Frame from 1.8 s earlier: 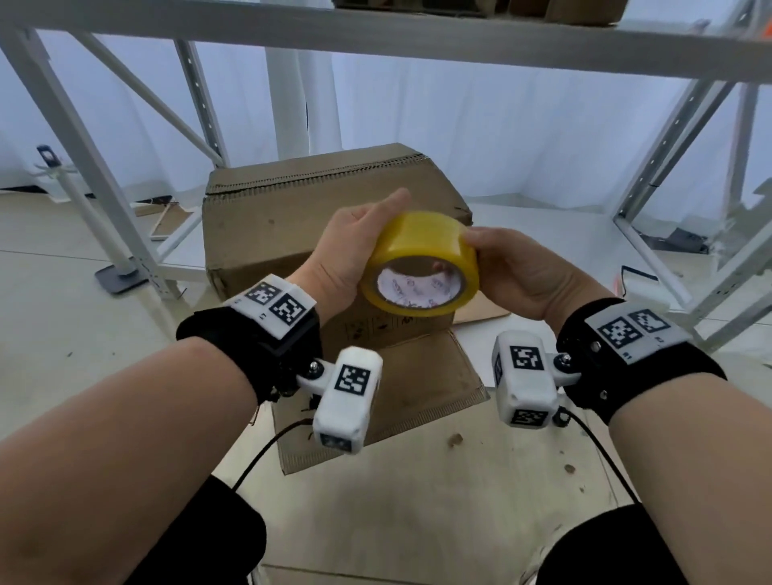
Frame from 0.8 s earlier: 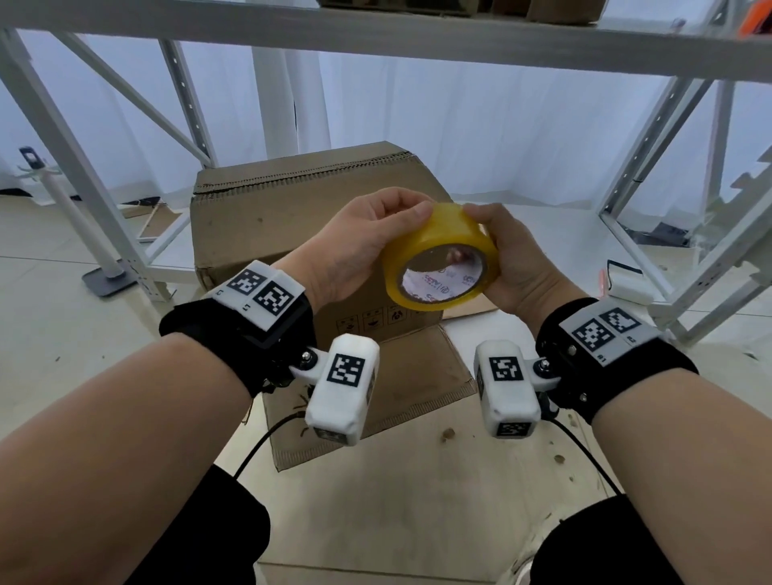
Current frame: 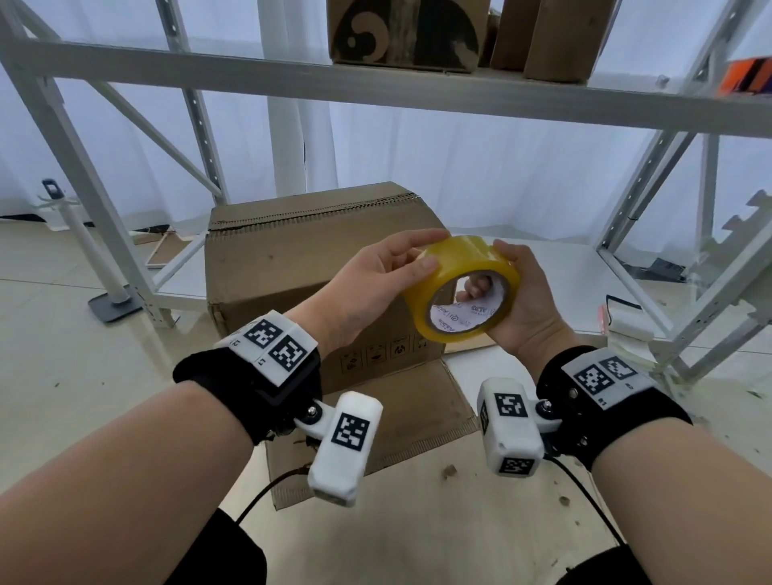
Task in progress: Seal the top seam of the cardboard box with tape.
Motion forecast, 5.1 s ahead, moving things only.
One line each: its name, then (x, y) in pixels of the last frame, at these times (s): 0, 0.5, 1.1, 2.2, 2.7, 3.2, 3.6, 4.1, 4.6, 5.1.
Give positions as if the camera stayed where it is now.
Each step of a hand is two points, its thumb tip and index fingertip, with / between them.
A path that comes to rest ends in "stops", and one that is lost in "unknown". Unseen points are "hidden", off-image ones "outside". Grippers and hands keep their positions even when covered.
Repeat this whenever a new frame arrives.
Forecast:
yellow packing tape roll: (462, 289) (453, 259) (433, 261) (400, 262) (409, 287) (353, 243) (304, 198) (227, 187) (202, 192) (233, 203)
left hand: (435, 258)/(447, 236) (425, 234)/(415, 215) (450, 269)/(417, 248) (395, 197)/(391, 220) (422, 213)/(416, 254) (361, 137)/(344, 197) (276, 100)/(281, 149) (195, 115)/(208, 168) (160, 124)/(175, 150) (203, 142)/(207, 161)
right hand: (493, 244)/(489, 270) (480, 233)/(457, 235) (469, 223)/(441, 242) (437, 252)/(420, 257) (428, 265)/(420, 269) (403, 224)/(385, 242) (353, 176)/(332, 199) (222, 175)/(213, 186) (218, 176)/(215, 191) (262, 193)/(242, 201)

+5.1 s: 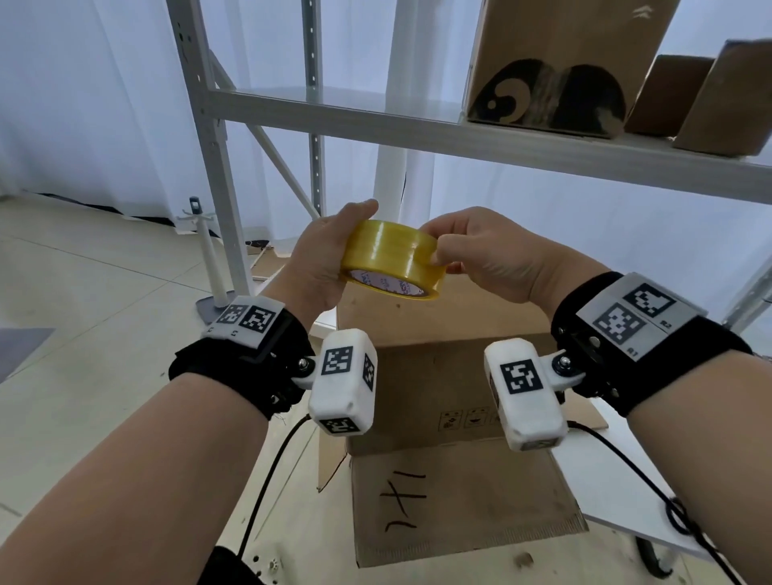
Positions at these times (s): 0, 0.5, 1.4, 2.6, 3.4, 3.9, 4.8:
yellow packing tape roll: (393, 261) (467, 268) (454, 238) (456, 269) (452, 269) (472, 281) (427, 285)
large brown cardboard box: (446, 362) (446, 362) (446, 362) (446, 362) (446, 362) (454, 379) (444, 383)
left hand: (375, 201)/(375, 218) (472, 208)/(463, 237) (432, 191)/(448, 209) (390, 217)/(384, 220) (386, 288)/(370, 261) (404, 318)/(383, 279) (398, 311)/(385, 297)
right hand: (429, 257)/(406, 261) (509, 207)/(507, 228) (519, 207)/(482, 225) (421, 218)/(418, 226) (421, 234)/(425, 240) (440, 239)/(442, 245) (372, 263)/(379, 266)

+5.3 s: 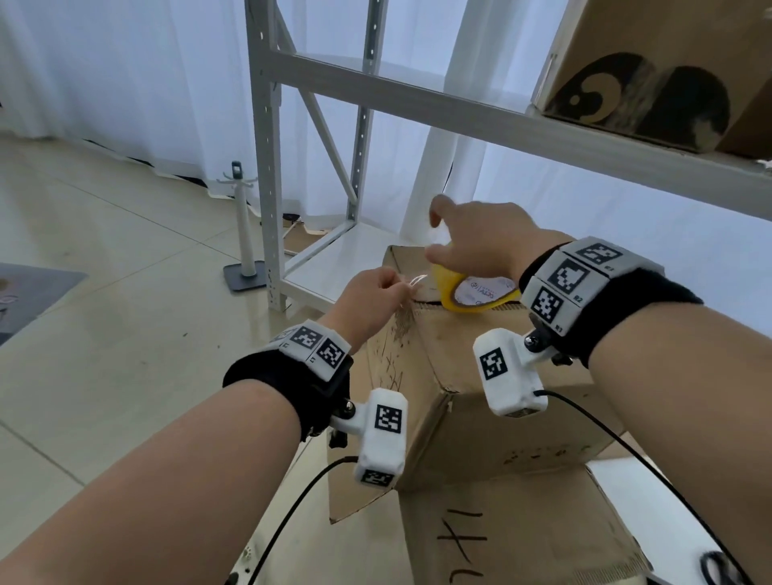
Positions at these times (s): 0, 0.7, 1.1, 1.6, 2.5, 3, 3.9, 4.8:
yellow packing tape roll: (475, 282) (474, 278) (457, 284) (458, 285) (462, 277) (464, 269) stops
left hand: (412, 284)/(405, 302) (381, 294)/(388, 296) (375, 309)/(382, 318) (398, 306)/(379, 325) (401, 289)/(405, 319) (400, 309)/(402, 332) (378, 322)/(392, 335) (438, 312)/(419, 269)
right hand: (424, 241)/(433, 220) (431, 249)/(451, 242) (410, 261)/(434, 252) (413, 260)/(438, 253) (419, 243)/(426, 225) (438, 234)/(463, 218) (436, 235)/(462, 221) (438, 226)/(467, 238)

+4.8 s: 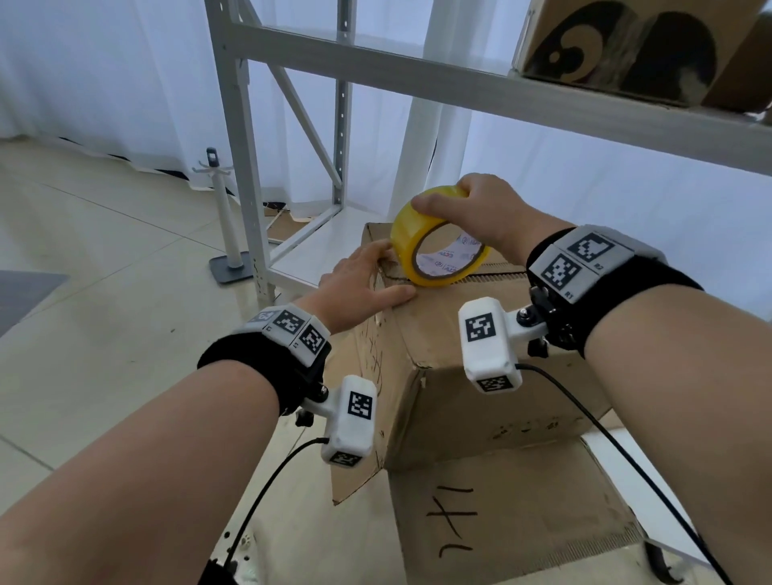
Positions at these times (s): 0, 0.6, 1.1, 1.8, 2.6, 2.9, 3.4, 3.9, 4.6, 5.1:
yellow packing tape roll: (440, 238) (466, 242) (459, 244) (469, 237) (463, 225) (461, 229) (476, 228) (523, 239) (513, 242) (516, 243)
large brown cardboard box: (470, 368) (474, 365) (471, 367) (481, 362) (489, 351) (480, 351) (484, 349) stops
left hand: (417, 287)/(398, 245) (420, 286)/(400, 253) (439, 310)/(412, 264) (445, 300)/(400, 252) (438, 272)/(409, 239) (430, 270)/(401, 239) (441, 274)/(407, 237) (452, 278)/(420, 239) (428, 276)/(408, 246) (442, 265)/(427, 259)
right hand: (411, 195)/(444, 208) (417, 218)/(452, 188) (417, 225)/(454, 190) (446, 239)/(475, 184) (487, 222)/(453, 170) (438, 188)/(477, 186) (438, 194)/(470, 200) (493, 202)/(522, 194) (486, 215)/(512, 197) (487, 218)/(513, 197)

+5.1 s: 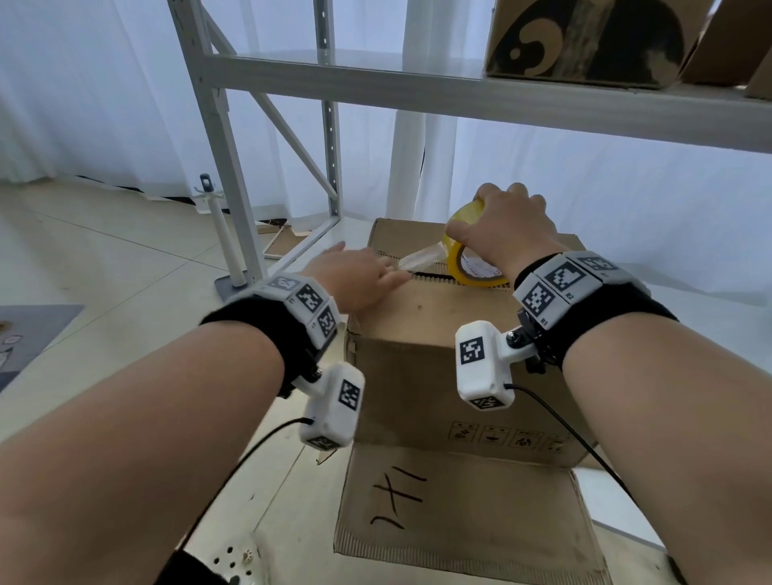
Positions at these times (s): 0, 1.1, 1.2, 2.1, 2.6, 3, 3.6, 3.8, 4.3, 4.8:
yellow packing tape roll: (482, 245) (490, 245) (493, 252) (504, 249) (497, 254) (490, 254) (481, 259) (485, 259) (485, 258) (494, 252)
large brown cardboard box: (464, 356) (466, 369) (472, 381) (479, 368) (471, 375) stops
left hand: (407, 273)/(399, 267) (423, 289)/(398, 248) (422, 296)/(398, 254) (430, 286)/(394, 277) (425, 311)/(387, 257) (430, 307)/(394, 262) (411, 299)/(395, 264) (407, 300)/(384, 262) (404, 280)/(395, 270) (422, 295)/(411, 262)
right hand: (448, 222)/(477, 198) (499, 261)/(528, 273) (500, 267)/(527, 283) (520, 200)/(533, 201) (503, 213)/(529, 214) (465, 209)/(487, 203) (445, 230)/(476, 208) (448, 230)/(479, 209) (449, 230)/(482, 209) (450, 212)/(485, 216)

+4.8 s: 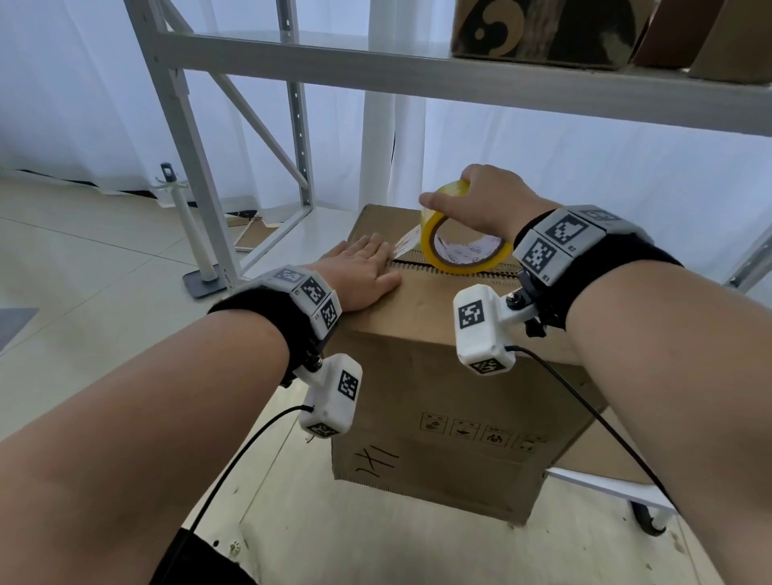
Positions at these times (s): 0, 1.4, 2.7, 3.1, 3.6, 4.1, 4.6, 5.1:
yellow packing tape roll: (467, 228) (492, 240) (499, 240) (503, 237) (492, 238) (501, 236) (511, 229) (535, 242)
large brown cardboard box: (449, 345) (455, 347) (455, 346) (456, 347) (446, 350) (454, 346) (459, 346) (464, 350)
left hand: (399, 274)/(387, 242) (445, 281)/(429, 255) (444, 266)/(419, 292) (379, 247)/(364, 275) (366, 251)/(343, 276) (415, 265)/(406, 246) (446, 275)/(418, 238) (439, 283)/(412, 244)
right hand: (423, 189)/(457, 193) (466, 203)/(492, 190) (472, 204)/(498, 196) (477, 201)/(503, 196) (467, 203)/(495, 195) (473, 200)/(503, 191) (474, 196)/(511, 201) (506, 197)/(525, 194)

